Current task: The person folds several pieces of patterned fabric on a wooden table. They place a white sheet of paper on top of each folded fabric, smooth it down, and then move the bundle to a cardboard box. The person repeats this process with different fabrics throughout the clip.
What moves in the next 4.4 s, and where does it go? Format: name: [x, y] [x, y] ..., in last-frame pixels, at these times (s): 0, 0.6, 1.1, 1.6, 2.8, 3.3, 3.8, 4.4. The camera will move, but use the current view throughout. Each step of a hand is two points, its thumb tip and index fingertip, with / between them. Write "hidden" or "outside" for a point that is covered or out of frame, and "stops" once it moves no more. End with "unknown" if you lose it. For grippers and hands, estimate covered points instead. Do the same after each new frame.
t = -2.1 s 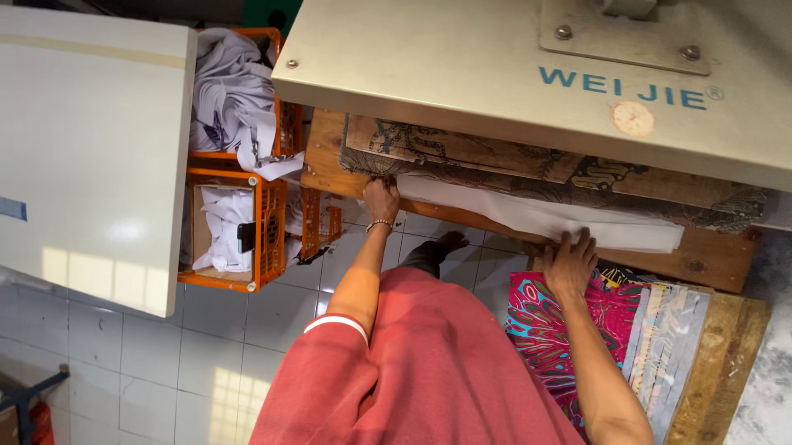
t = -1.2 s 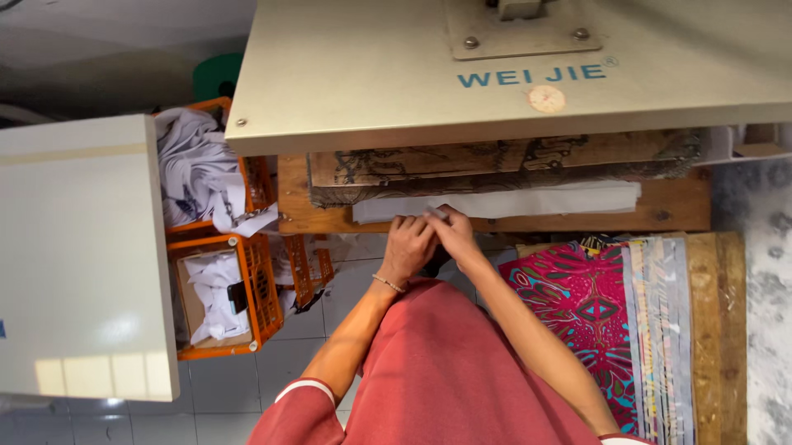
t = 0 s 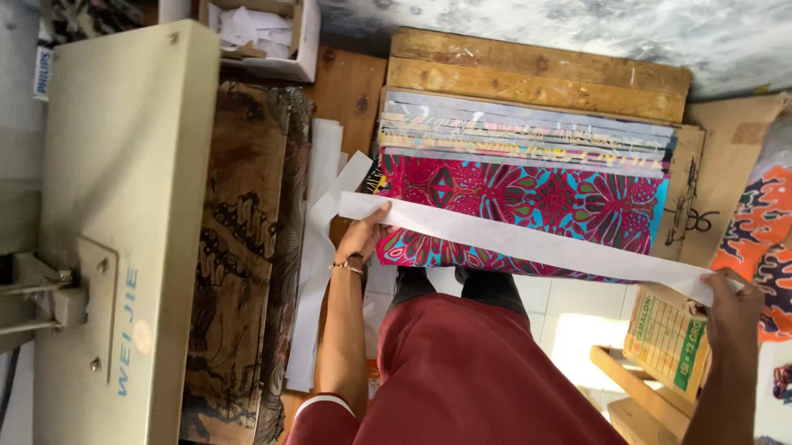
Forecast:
white paper strip: [526, 244] [536, 189] [530, 185] [519, 183] [524, 179] [527, 176] [522, 175] [543, 171]
left hand: [384, 204]/[388, 199] [383, 180]/[380, 174] [380, 174]/[372, 169] [379, 172]/[369, 168] [370, 168]/[368, 163] [383, 169]/[374, 168] [382, 168]/[375, 166] [394, 162]/[367, 166]
right hand: [705, 277]/[702, 284] [659, 192]/[655, 192] [651, 192]/[652, 196] [648, 193]/[650, 196] [648, 189]/[654, 188] [649, 184]/[659, 184] [652, 184]/[655, 185] [647, 192]/[670, 186]

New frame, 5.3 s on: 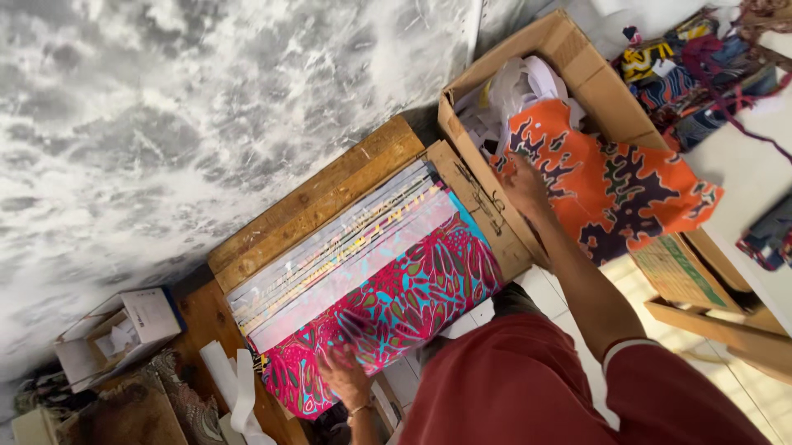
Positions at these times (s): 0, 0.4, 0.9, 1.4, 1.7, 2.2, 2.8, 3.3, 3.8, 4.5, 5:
orange patterned fabric: [600, 183] [600, 176] [694, 168] outside outside [567, 359] outside outside [440, 425] [382, 311] [378, 334]
left hand: [348, 344]/[327, 341] [464, 306]/[443, 295] [607, 195]/[597, 177] outside outside [500, 423]/[444, 394] outside outside outside [269, 364]/[269, 362] [261, 416]/[263, 415]
right hand: [505, 175]/[511, 155] [494, 162]/[493, 157] [616, 171]/[620, 157] [721, 292]/[743, 284] [717, 337]/[735, 329] [571, 358]/[578, 352] [576, 428]/[563, 411] [623, 385]/[601, 364] [603, 292]/[600, 285] [476, 208]/[479, 209] [510, 225]/[513, 227]

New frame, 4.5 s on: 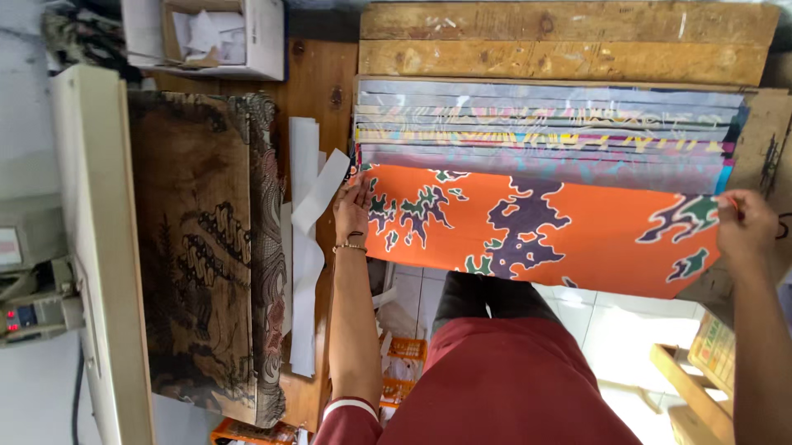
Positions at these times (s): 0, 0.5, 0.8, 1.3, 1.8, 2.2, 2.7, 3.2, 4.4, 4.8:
white paper strip: [307, 253] [307, 253] [307, 253] [307, 253] [307, 253] [307, 253] [307, 253] [307, 253] [312, 267] [324, 249]
orange patterned fabric: [526, 229] [528, 264] [528, 230] [522, 226] [521, 221] [521, 231] [525, 228] [529, 223] [511, 210] [511, 210]
left hand: [354, 184]/[355, 182] [332, 235]/[334, 234] [351, 180]/[351, 181] [359, 174]/[357, 175] [425, 206]/[400, 183] [425, 226]/[404, 190] [440, 258]/[431, 214] [413, 253]/[429, 216] [313, 233]/[295, 228] [311, 271]/[298, 264]
right hand: [719, 199]/[720, 203] [770, 259]/[766, 262] [743, 198]/[741, 199] [709, 180]/[710, 183] [660, 269]/[665, 267] [678, 265]/[677, 261] [652, 297]/[661, 296] [668, 289]/[687, 285] [436, 237]/[444, 216] [336, 236]/[334, 245]

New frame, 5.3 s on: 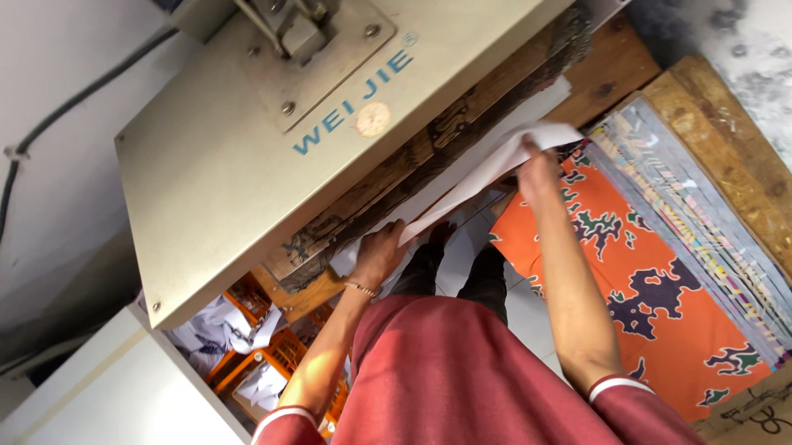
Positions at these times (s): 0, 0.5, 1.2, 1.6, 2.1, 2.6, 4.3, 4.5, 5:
white paper strip: [483, 176] [459, 180] [469, 167] [459, 175] [456, 175] [461, 171] hidden outside [669, 322]
left hand: [412, 240]/[402, 227] [345, 274]/[346, 265] [361, 262]/[347, 262] [359, 260]/[356, 254] [358, 251]/[354, 259] [361, 249]/[357, 256] [473, 262]/[465, 249] [613, 257]/[628, 258] [656, 206]/[662, 201]
right hand: [526, 138]/[524, 132] [539, 110]/[536, 100] [488, 195]/[496, 175] [454, 227]/[454, 212] [393, 253]/[392, 236] [377, 254]/[371, 243] unknown

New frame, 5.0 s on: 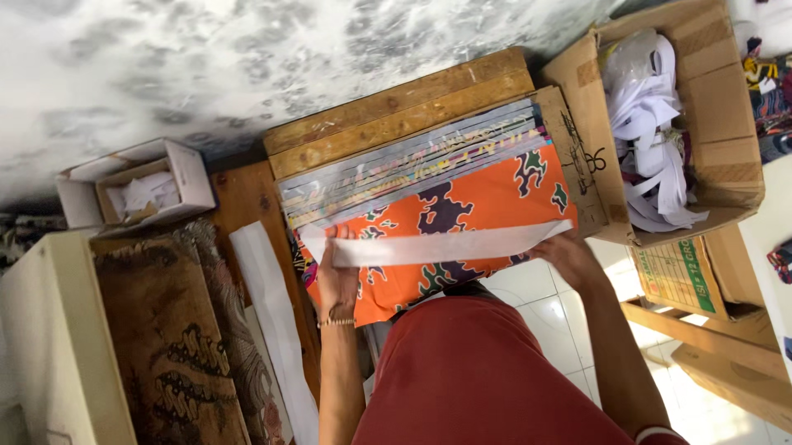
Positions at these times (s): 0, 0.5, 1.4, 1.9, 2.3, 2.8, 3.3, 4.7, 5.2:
white paper strip: [443, 247] [446, 242] [442, 201] [425, 209] [424, 212] [434, 202] [438, 201] [426, 205] [430, 199]
left hand: [329, 240]/[336, 224] [349, 262]/[356, 251] [314, 251]/[308, 251] [307, 252]/[305, 256] [305, 254]/[305, 256] [306, 251]/[304, 250] [306, 248]/[304, 251] [309, 271]/[297, 274] [309, 269]/[298, 273]
right hand: [549, 232]/[539, 222] [529, 214]/[527, 213] [546, 152]/[549, 145] [547, 153]/[551, 153] [549, 160]/[551, 160] [546, 152]/[545, 151] [548, 152]/[548, 152] [547, 158]/[578, 146] [579, 174]/[574, 168]

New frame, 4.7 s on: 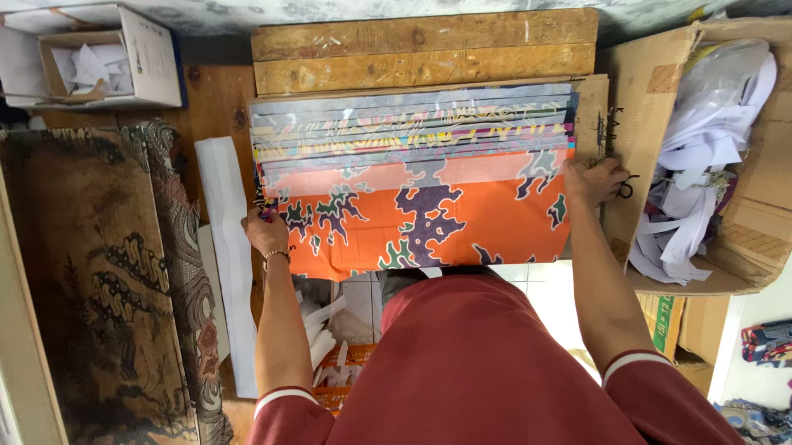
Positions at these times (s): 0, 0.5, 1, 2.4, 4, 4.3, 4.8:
white paper strip: [418, 174] [423, 170] [437, 172] [434, 214] hidden [187, 356] [177, 364]
orange patterned fabric: [423, 216] [421, 219] [424, 221] [435, 304] [181, 325] [178, 346] [173, 350]
stack of layered fabrics with white strips: [415, 125] [410, 125] [413, 127] [385, 219] [193, 435] outside outside
flat cardboard sheet: [592, 136] [592, 163] [618, 171] [646, 171] [113, 201] [108, 268] [103, 293]
left hand: [272, 212]/[259, 211] [274, 209]/[261, 209] [280, 220]/[263, 221] [313, 343]/[306, 334] [223, 417]/[217, 423] [224, 416]/[223, 423] [212, 414]/[211, 429]
right hand: [567, 165]/[606, 163] [591, 200]/[589, 189] [613, 201]/[608, 189] [644, 180]/[633, 156] [135, 132]/[125, 127] [124, 129]/[112, 120] unknown

